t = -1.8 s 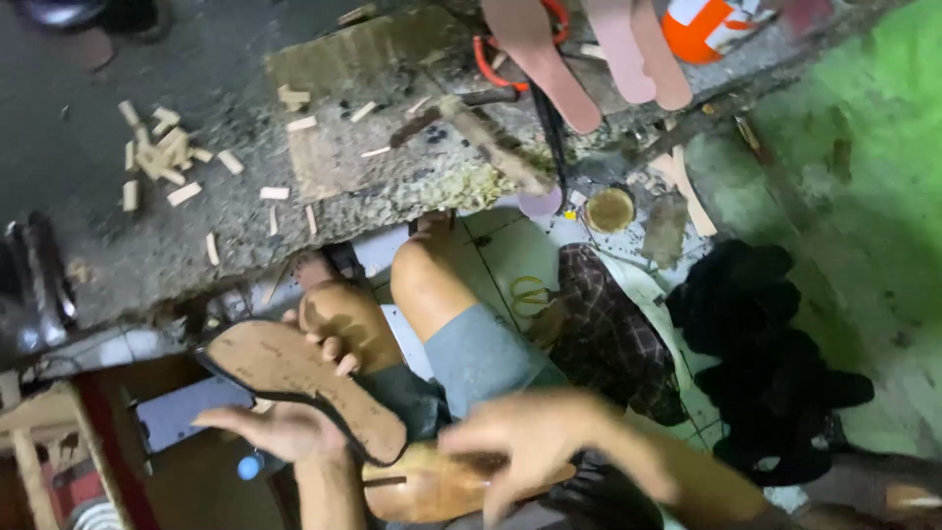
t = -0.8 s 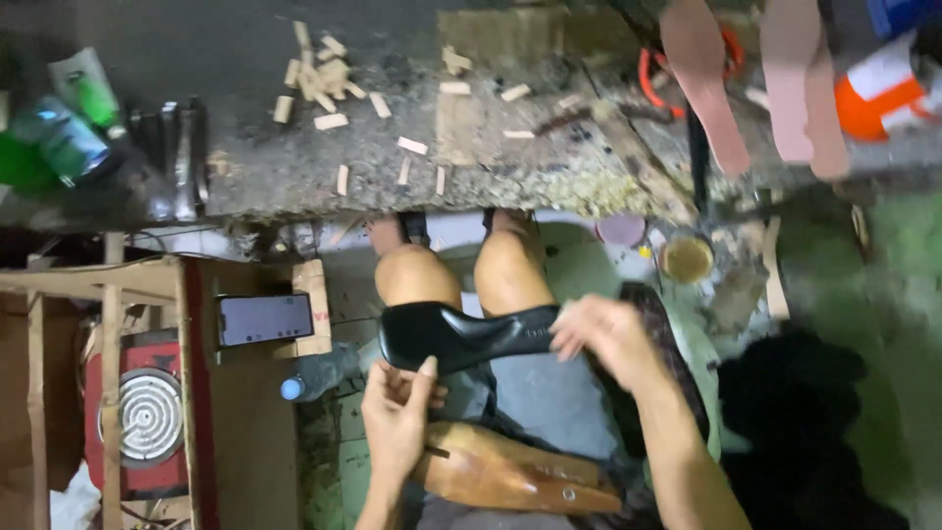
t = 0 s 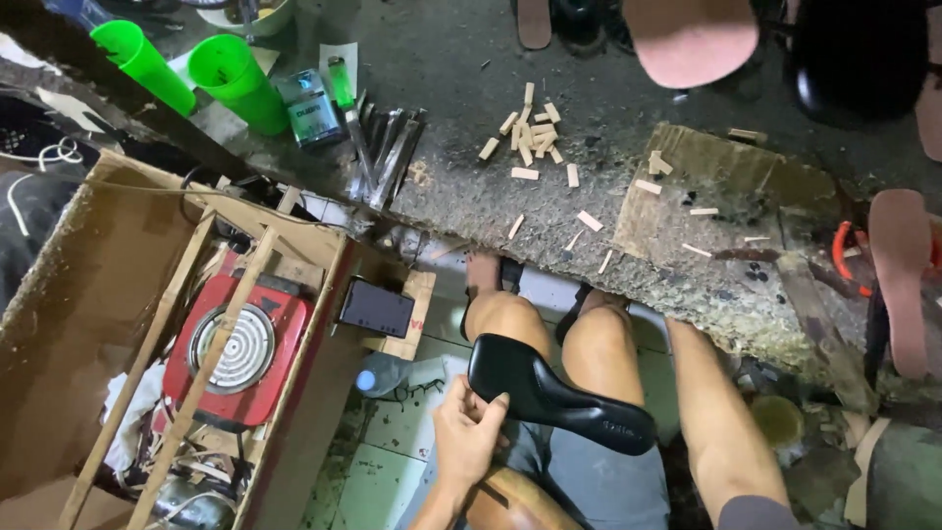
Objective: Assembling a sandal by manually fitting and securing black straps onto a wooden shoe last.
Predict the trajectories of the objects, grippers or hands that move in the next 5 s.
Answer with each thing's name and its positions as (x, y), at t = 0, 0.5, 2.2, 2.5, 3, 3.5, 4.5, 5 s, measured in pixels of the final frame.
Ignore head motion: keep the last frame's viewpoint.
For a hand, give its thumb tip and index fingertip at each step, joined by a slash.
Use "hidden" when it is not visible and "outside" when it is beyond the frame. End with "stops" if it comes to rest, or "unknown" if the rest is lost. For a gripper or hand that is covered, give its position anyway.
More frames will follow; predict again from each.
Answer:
black-edged sandal sole: (559, 400) (556, 405) (544, 409) (504, 423) (410, 433) (446, 433) (529, 461) (567, 444)
wooden shoe last: (523, 503) (523, 503) (523, 503) (523, 503) (523, 503) (523, 503) (531, 419) (570, 403)
left hand: (503, 397)/(485, 407) (501, 400)/(476, 417) (496, 400)/(472, 413) (442, 387)/(437, 399) (407, 378)/(424, 380) (414, 384)/(450, 354) (447, 404)/(491, 361) (466, 431)/(472, 427)
right hand: (634, 272)/(648, 278) (653, 312)/(668, 310) (731, 523)/(727, 457) (677, 337)/(684, 365) (657, 335)/(662, 342) (665, 468)/(662, 442) outside/(634, 489) (666, 463)/(680, 423)

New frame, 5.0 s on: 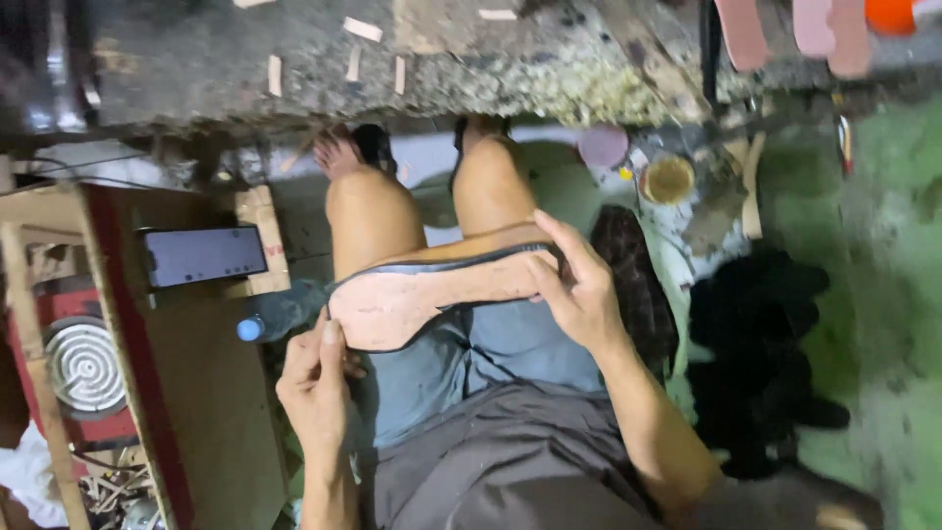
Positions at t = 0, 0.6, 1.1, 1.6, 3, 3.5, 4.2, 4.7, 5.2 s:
black-edged sandal sole: (439, 291) (437, 308) (455, 378) (484, 332) (368, 236) (380, 237) (498, 281) (504, 274) (503, 270)
wooden shoe last: (456, 250) (458, 265) (454, 331) (456, 297) (476, 309) (488, 324) (511, 379) (516, 367) (521, 351)
black elastic band: hidden (531, 232) (492, 292) (462, 321) (546, 438) (562, 462) hidden hidden hidden
pink insole: (742, 29) (742, 29) (742, 29) (742, 29) (742, 29) (742, 29) outside outside outside
braided black strap: hidden hidden hidden hidden hidden hidden hidden (744, 5) outside
left hand: (332, 329)/(344, 321) (350, 341)/(328, 309) (461, 387)/(465, 272) (460, 349)/(423, 250) (461, 308)/(445, 253) (476, 332)/(459, 281) (507, 375)/(516, 352) (516, 358)/(481, 318) (503, 319)/(476, 284)
right hand: (536, 263)/(539, 218) (538, 282)/(544, 255) (531, 345)/(548, 268) (476, 411)/(441, 425) (487, 415)/(534, 343) (476, 464)/(465, 384) (759, 88)/(752, 78) outside (735, 3)/outside

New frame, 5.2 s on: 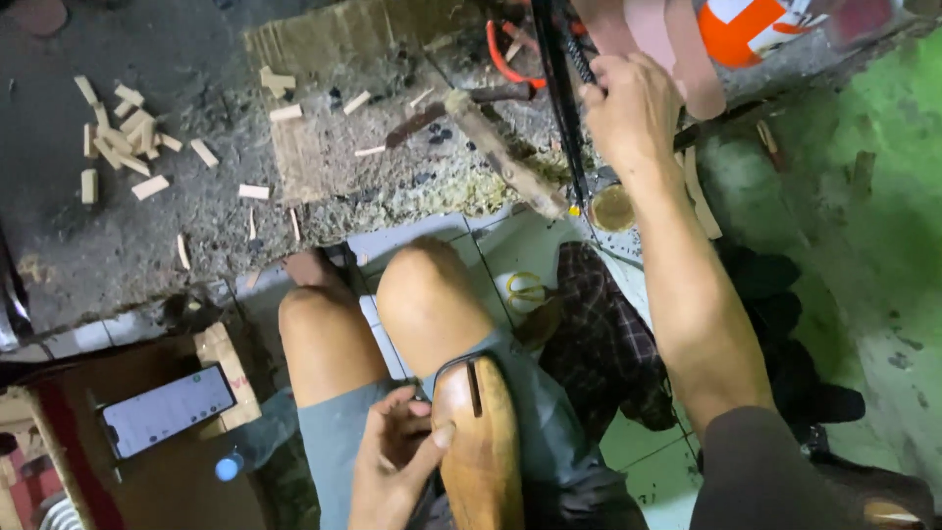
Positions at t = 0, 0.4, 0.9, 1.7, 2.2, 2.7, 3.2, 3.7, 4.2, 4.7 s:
black-edged sandal sole: (453, 361) (463, 364) (464, 366) (464, 366) (464, 366) (464, 366) (464, 366) (464, 366) (464, 366) (452, 392)
wooden shoe last: (478, 449) (483, 450) (477, 482) (477, 482) (477, 482) (477, 482) (477, 482) (477, 482) (477, 482) outside
bundle of black straps: (559, 103) (561, 108) (513, 126) (435, 301) (381, 266) (490, 53) (470, 202) stops
thin plain black strap: hidden hidden hidden hidden (385, 359) (377, 424) (403, 394) (457, 446) (473, 449) (469, 480)
braided black strap: (578, 59) (568, 64) (506, 100) (395, 248) (413, 206) (432, 161) (452, 114) stops
left hand: (445, 430)/(418, 395) (449, 393)/(441, 377) (437, 294)/(438, 268) (406, 257)/(397, 229) (391, 365)/(409, 356) (383, 424)/(400, 405) (383, 391)/(393, 380) (425, 438)/(424, 441) (422, 463)/(428, 454) (413, 477)/(418, 464)
right hand: (583, 89)/(594, 71) (543, 96)/(564, 73) (524, 150)/(515, 120) (444, 279)/(426, 256) (456, 221)/(439, 200) (507, 59)/(500, 29) (451, 421)/(434, 400) (511, 447)/(508, 456) (525, 434)/(530, 436) (511, 452)/(507, 430)

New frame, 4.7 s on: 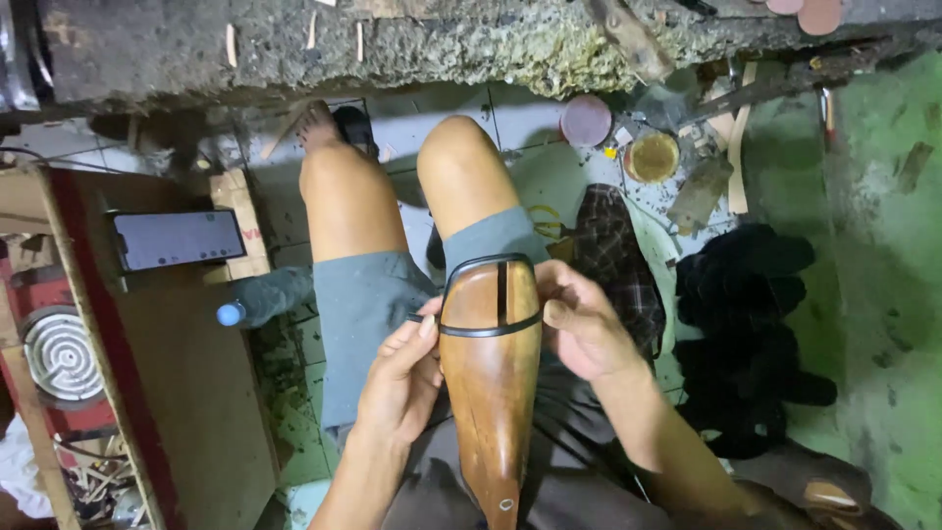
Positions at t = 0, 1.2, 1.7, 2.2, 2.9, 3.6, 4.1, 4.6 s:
black-edged sandal sole: (478, 261) (417, 318) (419, 338) (425, 345) (434, 348) (451, 351) (485, 301) (468, 401)
wooden shoe last: (492, 383) (457, 434) (458, 438) (456, 433) (460, 433) (454, 395) (488, 410) (500, 423)
thin plain black strap: (489, 331) (433, 392) (436, 409) (446, 415) (451, 423) (373, 396) (484, 377) (494, 363)
left hand: (431, 322)/(436, 315) (383, 374)/(402, 348) (376, 384)/(382, 380) (383, 383)/(394, 365) (390, 392)/(402, 380) (393, 390)/(402, 360) (439, 367)/(452, 351) (455, 365)/(468, 365)
right hand: (544, 305)/(539, 290) (510, 350)/(492, 345) (514, 357)/(496, 356) (521, 371)/(504, 368) (514, 364)/(512, 376) (513, 393)/(486, 358) (532, 383)/(503, 306) (531, 370)/(512, 290)

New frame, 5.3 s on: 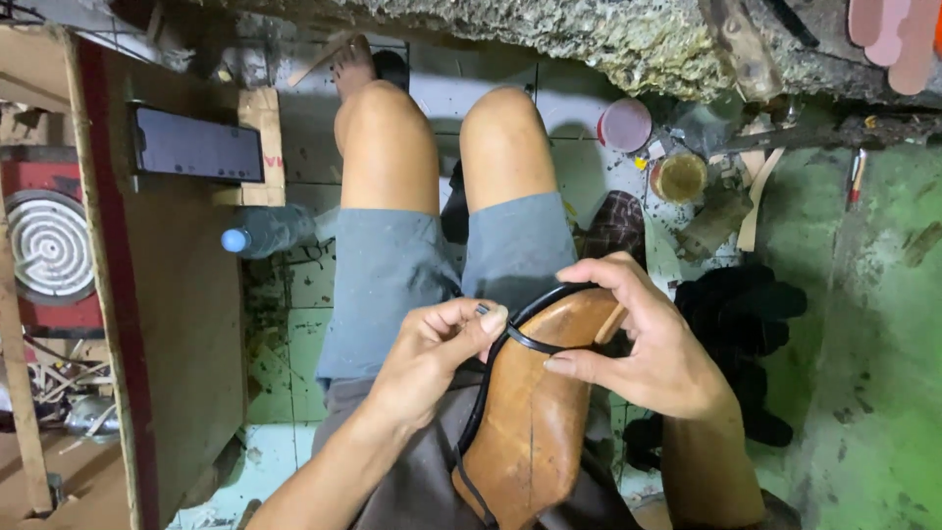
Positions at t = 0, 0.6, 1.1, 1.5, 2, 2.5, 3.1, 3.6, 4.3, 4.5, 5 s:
black-edged sandal sole: (483, 383) (499, 384) (500, 215) (489, 206) (471, 201) (482, 225) (478, 211) (492, 214) (456, 173) (508, 194) (546, 235)
wooden shoe last: (537, 405) (543, 412) (493, 317) (462, 259) (443, 262) (448, 275) (449, 266) (469, 246) (472, 300) (500, 324) (536, 331)
black elastic band: (471, 489) (478, 367) (482, 299) (473, 295) (465, 291) (472, 303) (468, 301) (473, 302) hidden hidden hidden
bundle of black straps: (626, 6) (626, 6) (626, 6) (626, 6) (626, 6) (626, 6) (626, 6) (626, 6) (607, 76) (625, 62) (669, 15)
thin plain black strap: (533, 344) (521, 396) (469, 153) (458, 151) (440, 150) (444, 152) (449, 155) (457, 156) (470, 235) (508, 262) (543, 286)
wooden-handled hammer: (740, 47) (740, 47) outside (620, 202) (690, 303) (494, 197) outside outside stops
left hand: (502, 319)/(498, 348) (492, 393)/(543, 341) (523, 180)/(457, 145) (523, 212)/(457, 147) (509, 210)/(448, 152) (502, 225)/(463, 165) (499, 223)/(459, 157) (468, 164)/(466, 149) (401, 253)/(477, 253) (467, 282)/(513, 288) (509, 307)/(505, 328)
right hand: (555, 361)/(561, 281) (547, 368)/(535, 316) (678, 14)/(696, 3) (593, 234)/(608, 230) (585, 278)/(583, 296) (506, 230)/(530, 204) (816, 37)/(832, 70) (569, 133)/(587, 119) outside outside outside

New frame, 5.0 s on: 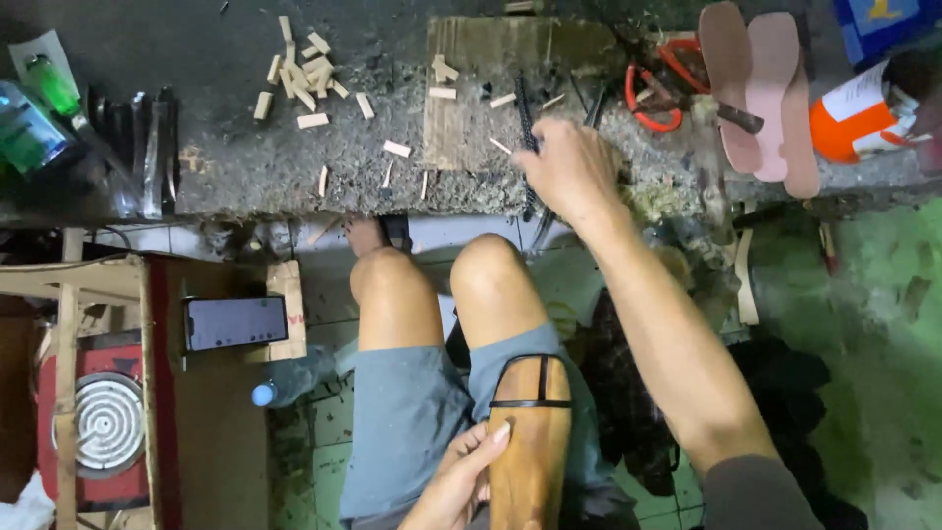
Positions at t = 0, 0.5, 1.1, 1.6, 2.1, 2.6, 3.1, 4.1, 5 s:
black-edged sandal sole: (523, 358) (532, 360) (547, 364) (547, 364) (547, 364) (547, 364) (465, 407) (478, 431) (430, 425)
wooden shoe last: (528, 449) (536, 479) (536, 479) (536, 479) (536, 479) (536, 479) (474, 524) (488, 523) (461, 498)
thin plain black strap: (530, 403) (534, 414) (534, 414) (534, 414) (534, 414) (534, 414) (455, 466) (485, 503) (445, 490)
braided black strap: (527, 144) (474, 338) (518, 371) (471, 369) (566, 420) (541, 434) (469, 474) (496, 515) (437, 526)
left hand: (505, 426)/(504, 447) (460, 359)/(463, 328) (465, 368)/(471, 349) (458, 385)/(465, 387) (511, 447)/(515, 442) (471, 432)/(472, 445) (396, 469)/(401, 474) (430, 487)/(420, 496) (432, 496)/(427, 514)
right hand: (509, 153)/(527, 143) (510, 330)/(492, 313) (581, 394)/(568, 373) (560, 441)/(549, 402) (605, 412)/(595, 403) (573, 420)/(571, 414) (496, 443)/(476, 412) (515, 461)/(498, 452) (486, 475)/(471, 423)

